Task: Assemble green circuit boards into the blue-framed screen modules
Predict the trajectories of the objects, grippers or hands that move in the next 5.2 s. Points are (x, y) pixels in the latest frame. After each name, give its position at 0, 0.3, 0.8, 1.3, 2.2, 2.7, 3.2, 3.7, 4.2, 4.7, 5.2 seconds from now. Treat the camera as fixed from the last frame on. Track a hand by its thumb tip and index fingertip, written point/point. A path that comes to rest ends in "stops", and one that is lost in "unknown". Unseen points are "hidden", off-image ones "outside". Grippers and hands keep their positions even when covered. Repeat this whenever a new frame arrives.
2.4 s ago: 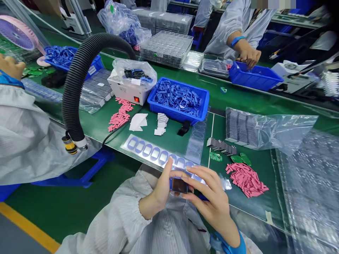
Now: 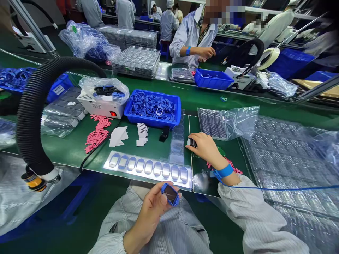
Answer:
blue-framed screen module: (170, 194) (166, 193) (175, 211) (177, 220) (175, 223) (180, 230) (179, 227) (188, 230) (166, 208) (135, 223) outside
white backlight plate: hidden (191, 142) (177, 192) (180, 199) (180, 208) (185, 215) (186, 212) (194, 214) (175, 196) (153, 203) (84, 187)
left hand: (167, 194)/(173, 185) (162, 192)/(170, 185) (172, 208)/(184, 199) (172, 218)/(185, 212) (165, 214)/(179, 213) (171, 225)/(186, 219) (171, 216)/(186, 217) (185, 223)/(194, 218) (159, 199)/(172, 197) (127, 218)/(147, 214) outside/(25, 245)
right hand: (187, 144)/(188, 138) (191, 146)/(191, 138) (176, 195)/(171, 189) (178, 207)/(170, 194) (187, 222)/(178, 203) (191, 228)/(179, 206) (192, 225)/(183, 208) (206, 225)/(193, 216) (208, 178)/(209, 175) (162, 198)/(154, 205) (84, 185)/(77, 188)

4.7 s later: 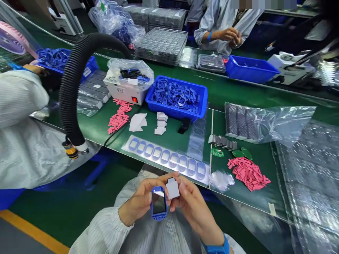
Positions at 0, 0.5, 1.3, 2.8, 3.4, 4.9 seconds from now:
blue-framed screen module: (158, 203) (52, 210) (96, 169) (118, 188) (156, 194) (161, 186)
white backlight plate: (173, 188) (107, 162) (106, 160) (156, 180) (197, 207) (161, 184)
left hand: (152, 196)/(169, 198) (37, 211)/(66, 197) (95, 165)/(99, 165) (107, 189)/(121, 174) (149, 200)/(154, 179) (156, 182)/(161, 174)
right hand: (184, 186)/(173, 191) (107, 160)/(101, 162) (106, 159)/(103, 160) (162, 178)/(149, 185) (201, 224)/(196, 203) (241, 161)/(244, 160)

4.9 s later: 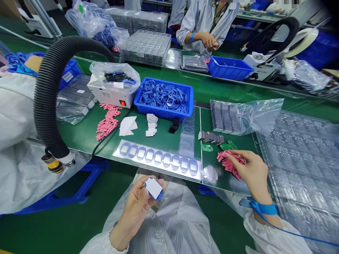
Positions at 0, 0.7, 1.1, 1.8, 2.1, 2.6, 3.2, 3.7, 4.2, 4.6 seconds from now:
blue-framed screen module: (154, 190) (172, 192) (174, 195) (173, 196) (173, 192) (173, 191) (173, 209) (170, 196) (169, 200) (153, 178)
white backlight plate: (154, 188) (172, 190) (173, 193) (173, 195) (173, 190) (173, 190) (172, 209) (167, 197) (166, 202) hidden
pink connector strip: (225, 155) (192, 194) (186, 199) (179, 206) (180, 200) (184, 193) (186, 210) (174, 195) hidden hidden
left hand: (148, 187)/(153, 177) (165, 187)/(173, 178) (168, 192)/(175, 182) (166, 193)/(174, 181) (167, 192)/(171, 178) (169, 199)/(169, 180) (168, 219)/(166, 194) (163, 214)/(175, 204) (161, 214)/(179, 206) (152, 183)/(155, 174)
right hand: (227, 154)/(229, 153) (199, 192)/(192, 193) (191, 194)/(186, 197) (191, 210)/(185, 205) (188, 209)/(182, 187) (181, 200)/(179, 197) (181, 223)/(180, 193) (172, 202)/(172, 191) (171, 212)/(172, 198) (189, 187)/(186, 177)

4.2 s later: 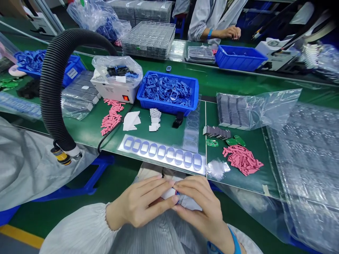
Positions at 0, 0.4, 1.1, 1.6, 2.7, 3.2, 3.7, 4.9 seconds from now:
blue-framed screen module: (172, 192) (156, 170) (152, 175) hidden (156, 178) (154, 177) (157, 182) (170, 162)
clear sheet of blue faceplates: (162, 152) (162, 152) (162, 152) (162, 152) (162, 152) (165, 162) (187, 146) (193, 128)
left hand: (164, 205)/(180, 197) (154, 175)/(158, 167) (148, 174)/(152, 167) unknown
right hand: (173, 203)/(174, 190) (192, 181)/(189, 170) (201, 161)/(199, 162) (195, 141)/(191, 141) (192, 168)/(195, 149) (208, 156)/(207, 159) (208, 104)/(207, 110) (190, 165)/(191, 150)

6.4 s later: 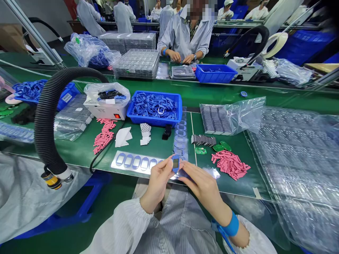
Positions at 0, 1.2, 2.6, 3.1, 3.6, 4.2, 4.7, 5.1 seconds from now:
blue-framed screen module: (175, 164) (68, 243) (85, 203) (83, 224) (129, 188) (144, 182) (145, 189) (145, 192)
blue oval faceplate: (181, 165) (93, 185) (88, 181) (96, 200) (160, 177) (182, 181) (148, 190) (148, 193)
left hand: (174, 159)/(177, 155) (64, 238)/(73, 227) (85, 200)/(89, 190) (78, 223)/(85, 214) (124, 184)/(130, 181) (136, 179)/(146, 172) (140, 197)/(145, 181) (144, 203)/(143, 187)
right hand: (182, 177)/(179, 165) (96, 184)/(89, 187) (90, 179)/(83, 184) (99, 194)/(92, 204) (163, 173)/(152, 176) (186, 183)/(173, 175) (152, 198)/(148, 176) (152, 203)/(147, 178)

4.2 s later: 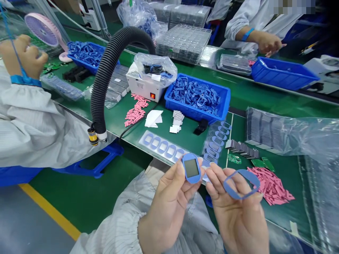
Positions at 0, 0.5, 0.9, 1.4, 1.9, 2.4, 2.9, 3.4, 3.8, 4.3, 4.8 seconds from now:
blue-framed screen module: (192, 169) (194, 176) (195, 179) (198, 179) (207, 183) (201, 174) (200, 185) (205, 185) (202, 186) (198, 188) (196, 180)
blue oval faceplate: (241, 184) (199, 178) (200, 182) (202, 181) hidden hidden hidden hidden hidden hidden hidden
left hand: (182, 162)/(195, 158) (191, 182)/(194, 168) (194, 190)/(198, 174) (196, 188)/(200, 172) (200, 203)/(211, 179) (198, 181)/(210, 173) (200, 187)/(206, 182) (195, 182)/(206, 183) (194, 184)/(204, 186) (197, 194)/(197, 188) (194, 181)/(193, 181)
right hand: (248, 188)/(226, 173) (196, 187)/(206, 164) (196, 192)/(204, 166) (198, 192)/(209, 168) (199, 189)/(215, 170) (200, 180)/(208, 167) (206, 187)/(201, 183) (195, 186)/(211, 171) (201, 186)/(205, 180) (205, 190)/(202, 188) (204, 184)/(200, 179)

